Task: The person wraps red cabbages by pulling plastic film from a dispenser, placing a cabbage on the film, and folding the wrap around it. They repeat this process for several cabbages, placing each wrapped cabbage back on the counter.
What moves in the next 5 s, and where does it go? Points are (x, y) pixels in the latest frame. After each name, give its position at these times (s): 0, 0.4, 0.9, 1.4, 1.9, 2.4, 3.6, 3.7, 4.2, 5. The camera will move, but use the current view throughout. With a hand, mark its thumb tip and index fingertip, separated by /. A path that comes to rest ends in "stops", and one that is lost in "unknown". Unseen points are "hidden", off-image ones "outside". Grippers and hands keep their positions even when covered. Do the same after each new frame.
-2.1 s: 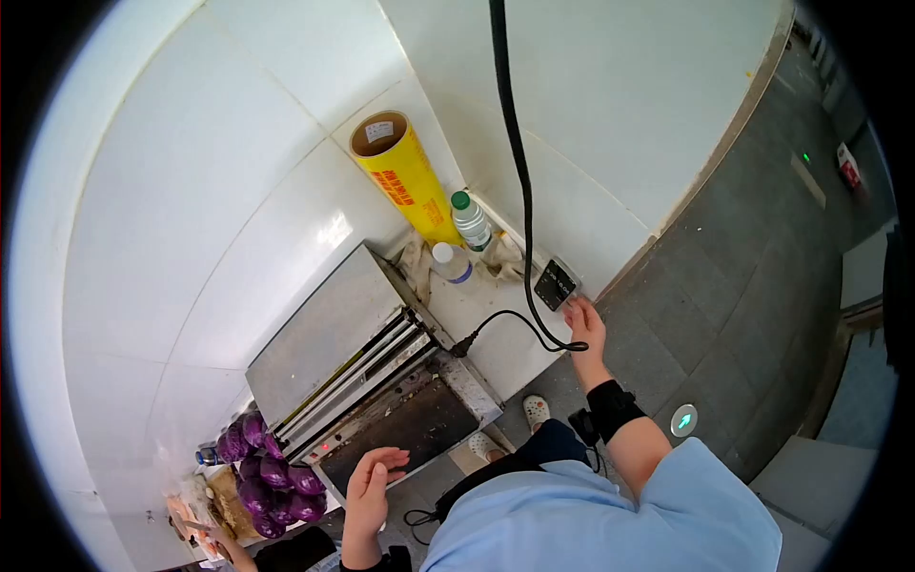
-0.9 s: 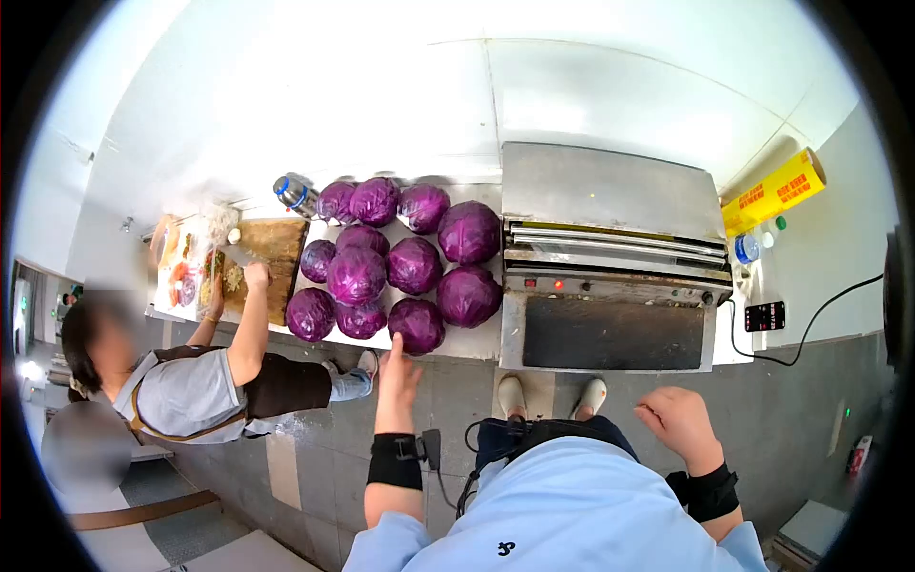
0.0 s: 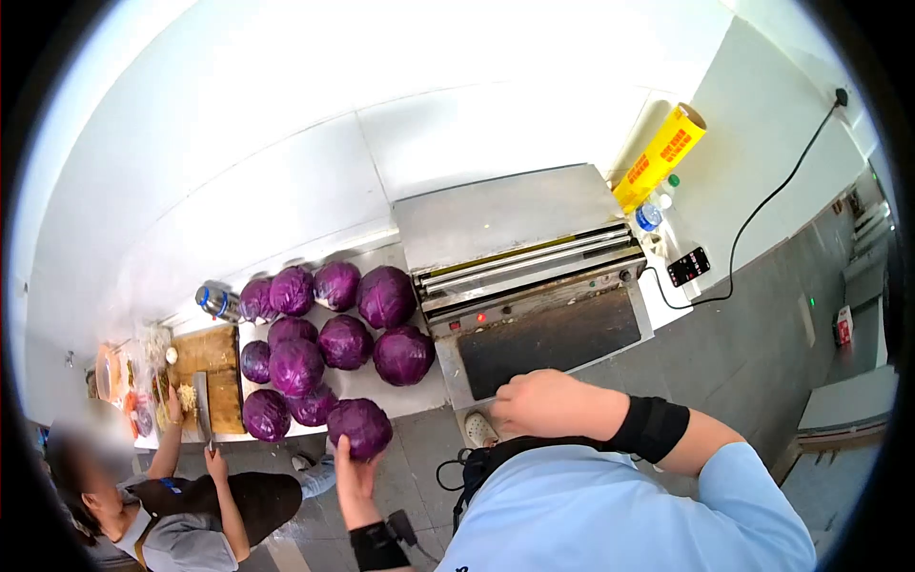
red cabbage: (359, 428) (473, 262) (510, 203) (518, 209) stops
left hand: (338, 437)/(346, 423) (475, 253)/(439, 246) (515, 187)/(483, 201) (503, 205)/(475, 187) (513, 225)/(485, 193) (519, 220)/(483, 197) (453, 292)/(450, 290) (452, 293)/(450, 291) (449, 289)/(448, 288) (438, 275)/(437, 272)
right hand: (506, 430)/(513, 415) (539, 310)/(507, 211) (539, 235)/(522, 173) (548, 229)/(530, 179) (538, 229)/(523, 180) (533, 230)/(510, 179) (591, 254)/(595, 253) (592, 254)/(595, 254) (589, 251)/(589, 249) (588, 248)/(587, 245)

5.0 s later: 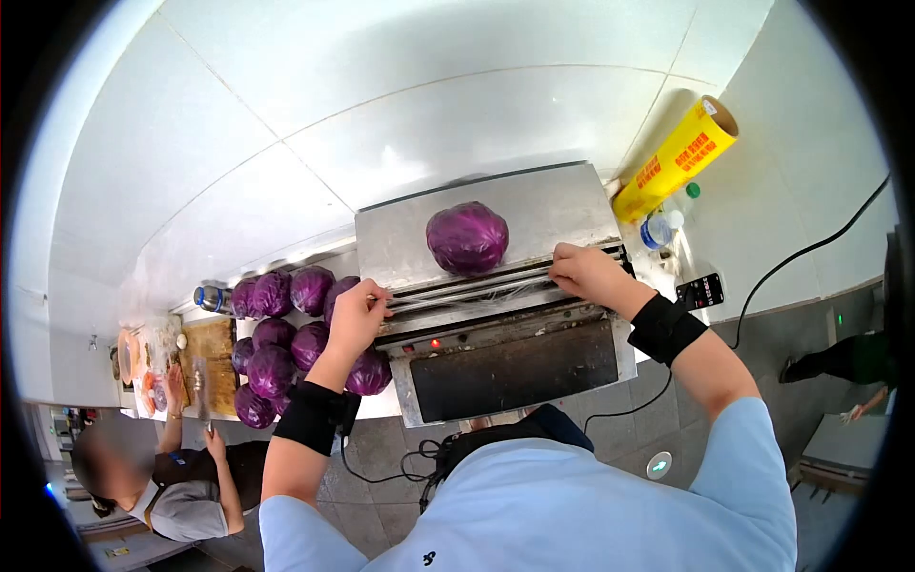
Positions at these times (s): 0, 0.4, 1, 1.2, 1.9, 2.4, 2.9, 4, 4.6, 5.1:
clear plastic film sheet: (472, 297) (472, 291) (472, 305) (471, 311) (468, 314) (475, 334) (485, 366) (459, 225) (468, 237) (465, 242)
left hand: (385, 303)/(384, 299) (394, 306)/(394, 302) (395, 336)/(394, 332) (393, 340)/(391, 336) (393, 344)/(390, 340) (391, 384)/(387, 381) (374, 433)/(373, 429) (380, 190)/(377, 191) (389, 247)/(387, 244) (423, 215)/(435, 218)
right hand: (558, 280)/(557, 276) (551, 281)/(550, 277) (560, 305)/(557, 301) (560, 311)/(559, 308) (551, 307)/(553, 302) (568, 348)/(568, 342) (614, 395)/(616, 392) (526, 168)/(534, 166) (543, 207)/(544, 200) (471, 199)/(471, 209)

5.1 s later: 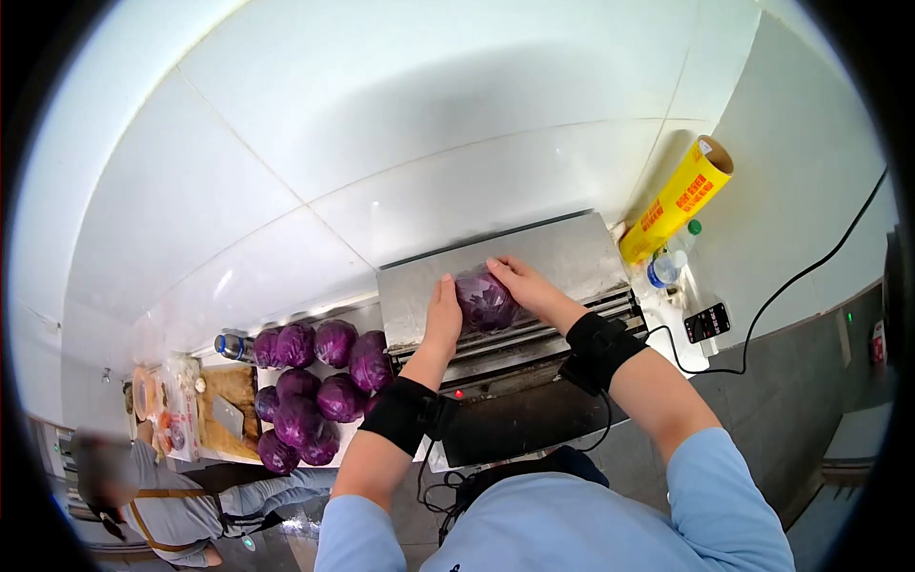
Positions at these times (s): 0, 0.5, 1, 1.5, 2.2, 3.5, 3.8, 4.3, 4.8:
red cabbage: (485, 299) (479, 301) (496, 363) (515, 432) (513, 436) (553, 517) (567, 557) outside (570, 535)
clear plastic film sheet: (485, 299) (479, 303) (496, 360) (505, 404) (505, 419) (553, 522) (568, 559) outside (585, 535)
left hand: (444, 275)/(455, 276) (497, 324)/(451, 273) (509, 402)/(463, 337) (521, 468)/(493, 409) (517, 464)/(490, 408) (520, 546)/(526, 514) (565, 516)/(587, 484) (565, 563)/(582, 503) (505, 555)/(559, 488)
right hand: (489, 259)/(488, 266) (478, 261)/(483, 272) (490, 328)/(497, 324) (514, 420)/(521, 385) (525, 470)/(500, 420) (549, 551)/(572, 474) outside/(586, 545) outside (662, 520)/(665, 476)

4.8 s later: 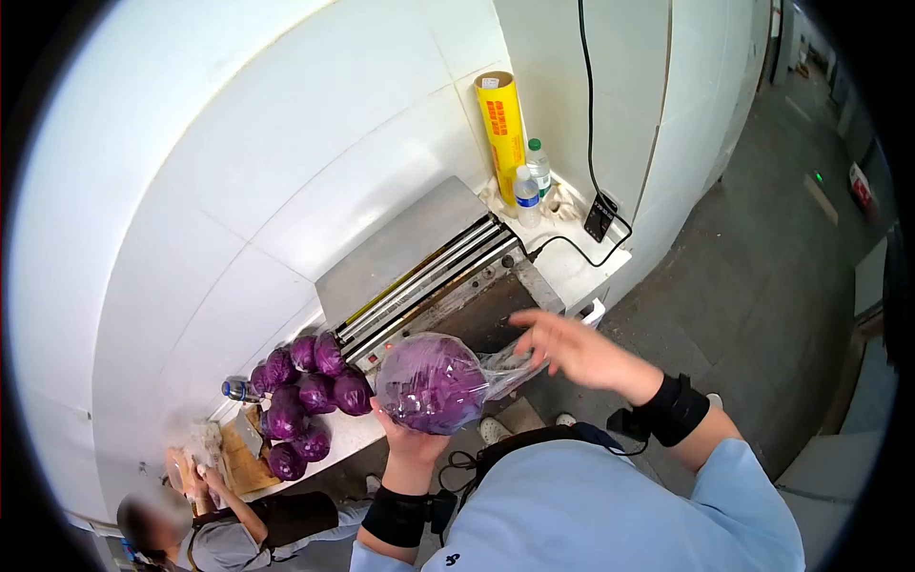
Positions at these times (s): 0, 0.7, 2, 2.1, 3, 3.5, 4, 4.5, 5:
red cabbage: (432, 383) (418, 395) (422, 355) (416, 354) (450, 336) (417, 369) (353, 441) (329, 443) (330, 430)
clear plastic film sheet: (446, 380) (420, 389) (422, 355) (416, 354) (450, 336) (417, 369) (353, 441) (329, 443) (330, 430)
left hand: (363, 394)/(416, 347) (393, 375)/(426, 354) (373, 352)/(392, 329) (372, 353)/(388, 328) (431, 312)/(455, 305) (377, 354)/(413, 343) (331, 445)/(341, 431) (291, 426)/(261, 423) (284, 426)/(266, 421)
right hand: (528, 353)/(514, 313) (432, 338)/(435, 344) (441, 306)/(421, 312) (438, 307)/(417, 312) (475, 309)/(460, 301) (414, 349)/(406, 340) (348, 414)/(352, 430) (333, 422)/(339, 430) (329, 421)/(347, 413)

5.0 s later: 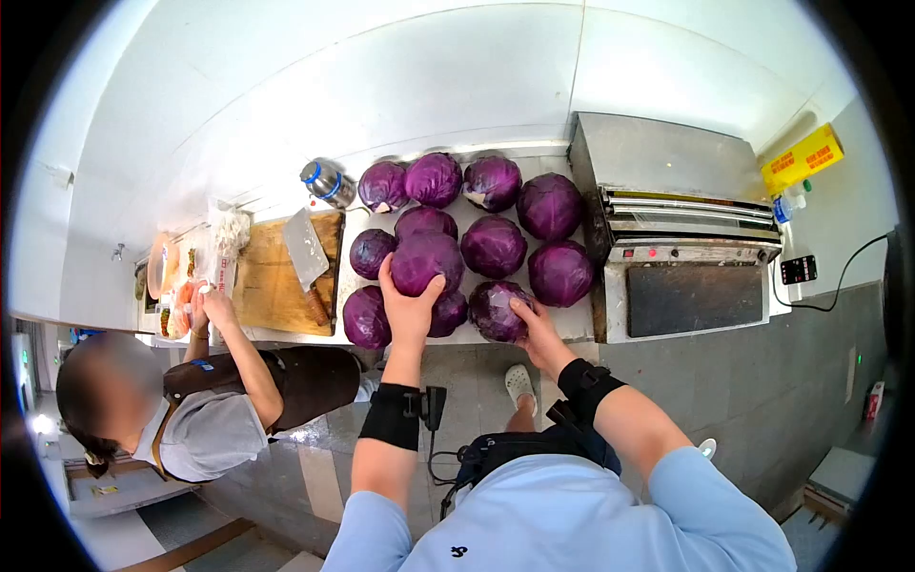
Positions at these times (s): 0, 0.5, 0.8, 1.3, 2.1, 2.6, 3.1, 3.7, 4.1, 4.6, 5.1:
red cabbage: (426, 265) (415, 354) (431, 363) (446, 362) (759, 214) (788, 169) (713, 161) stops
left hand: (440, 278)/(395, 253) (407, 374)/(383, 346) (419, 382)/(403, 353) (434, 387)/(415, 345) (742, 198)/(724, 191) (755, 163)/(729, 131) (711, 190)/(690, 138) (706, 172)/(685, 137) (684, 173)/(680, 154) (647, 219)/(645, 217) (644, 213)/(646, 208)
right hand: (512, 299)/(516, 292) (510, 305)/(523, 298) (504, 308)/(527, 299) (516, 358)/(537, 320) (786, 237)/(769, 183) (794, 208)/(799, 137) (730, 193)/(733, 127) (731, 194)/(722, 141) (751, 189)/(747, 151) (756, 226)/(752, 216) (754, 221)/(753, 216)

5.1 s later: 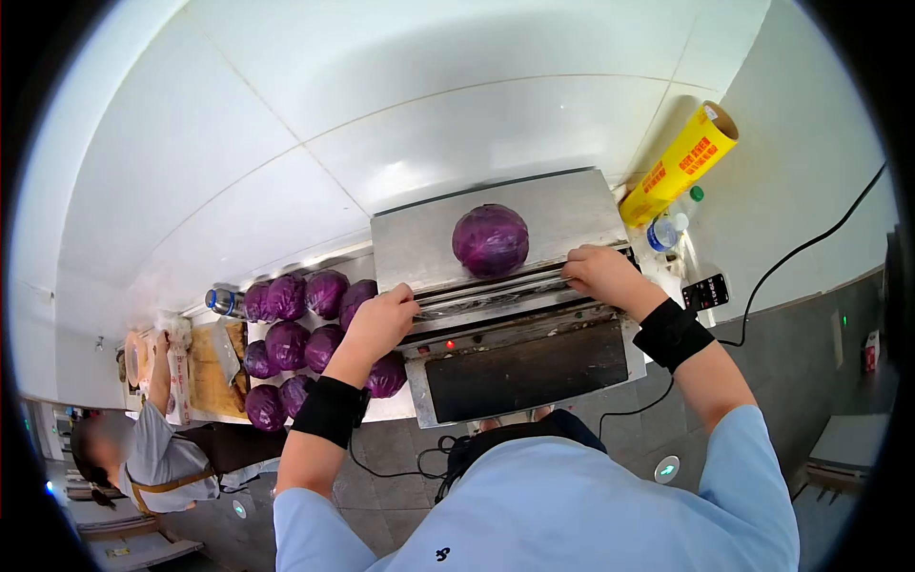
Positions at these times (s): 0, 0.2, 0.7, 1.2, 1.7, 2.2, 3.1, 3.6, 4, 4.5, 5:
clear plastic film sheet: (490, 299) (488, 297) (487, 295) (488, 295) (485, 293) (486, 289) (482, 291) (487, 301) (488, 311) (492, 332) (487, 315)
left hand: (409, 320)/(409, 314) (407, 311)/(407, 305) (412, 302)/(412, 296) (412, 300)/(411, 298) (413, 297)/(411, 295) (412, 296)/(409, 294) (412, 311)/(411, 305) (418, 329)/(415, 328) (417, 341)/(415, 337) (417, 375)/(414, 371) (414, 347)/(409, 338)
right hand: (573, 284)/(572, 278) (564, 284)/(563, 280) (570, 284)/(559, 278) (562, 275)/(564, 271) (566, 283)/(564, 281) (570, 279)/(565, 275) (557, 283)/(554, 276) (561, 295)/(562, 293) (568, 307)/(567, 304) (582, 337)/(580, 333) (562, 302)/(559, 292)

